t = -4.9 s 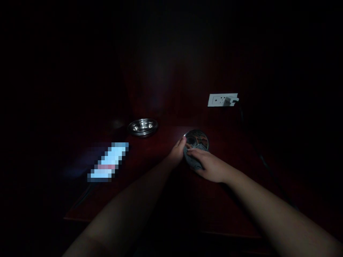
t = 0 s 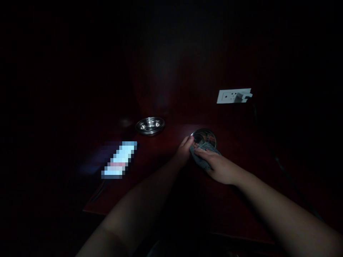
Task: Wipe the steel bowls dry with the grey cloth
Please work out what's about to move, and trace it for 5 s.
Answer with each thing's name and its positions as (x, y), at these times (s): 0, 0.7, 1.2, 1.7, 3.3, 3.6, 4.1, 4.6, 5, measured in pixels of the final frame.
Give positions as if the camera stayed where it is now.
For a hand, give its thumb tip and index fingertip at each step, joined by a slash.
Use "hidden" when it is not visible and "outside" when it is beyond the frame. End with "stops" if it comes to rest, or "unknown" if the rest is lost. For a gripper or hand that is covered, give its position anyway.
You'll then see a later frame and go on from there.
right hand: (205, 167)/(193, 151) (205, 168)/(193, 152) (207, 168)/(193, 151) (204, 167)/(191, 149) (202, 164)/(193, 151) (206, 164)/(193, 152) (203, 164)/(192, 151) (202, 162)/(192, 152) (201, 161)/(192, 153)

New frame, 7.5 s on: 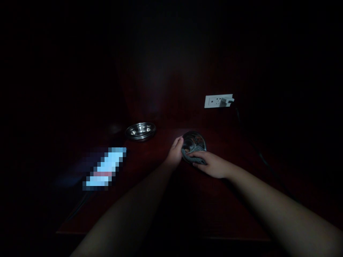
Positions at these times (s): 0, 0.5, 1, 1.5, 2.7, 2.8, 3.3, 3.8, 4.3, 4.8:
right hand: (193, 165)/(186, 157) (194, 165)/(186, 157) (193, 165)/(186, 157) (193, 165)/(186, 156) (199, 163)/(187, 154) (201, 163)/(188, 151) (192, 157)/(184, 146) (192, 163)/(182, 153) (194, 162)/(185, 159) (193, 161)/(185, 144)

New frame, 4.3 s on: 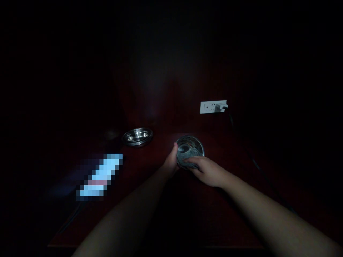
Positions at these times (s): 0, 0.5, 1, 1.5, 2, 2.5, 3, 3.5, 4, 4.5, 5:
left hand: (175, 143)/(189, 146) (178, 143)/(194, 148) (178, 144)/(194, 148) (177, 143)/(194, 149) (179, 145)/(191, 148) (178, 143)/(191, 146) (177, 142)/(191, 146) (176, 143)/(187, 149) (181, 145)/(186, 148) (179, 144)/(185, 146) (184, 146)/(186, 147)
right hand: (190, 168)/(181, 165) (189, 167)/(181, 150) (189, 167)/(181, 152) (192, 170)/(183, 165) (194, 169)/(183, 164) (189, 174)/(182, 162) (189, 180)/(183, 163) (192, 176)/(183, 164) (195, 172)/(182, 161) stops

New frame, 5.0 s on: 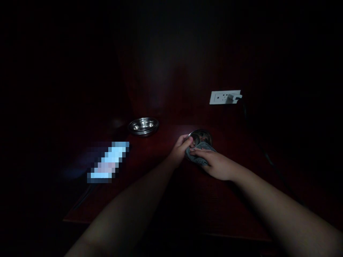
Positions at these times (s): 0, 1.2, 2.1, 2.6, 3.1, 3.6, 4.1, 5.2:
steel bowl: (200, 144) (199, 142) (199, 141) (206, 138) (198, 141) (197, 140) (198, 140) hidden
grey cloth: (198, 153) (198, 152) (197, 151) (198, 147) (197, 152) (200, 149) (200, 157) (196, 151)
right hand: (201, 164)/(189, 153) (200, 164)/(188, 153) (196, 163)/(186, 148) (197, 157)/(193, 136) (200, 162)/(185, 147) (203, 163)/(187, 147) (195, 156)/(186, 143) (198, 162)/(185, 147)

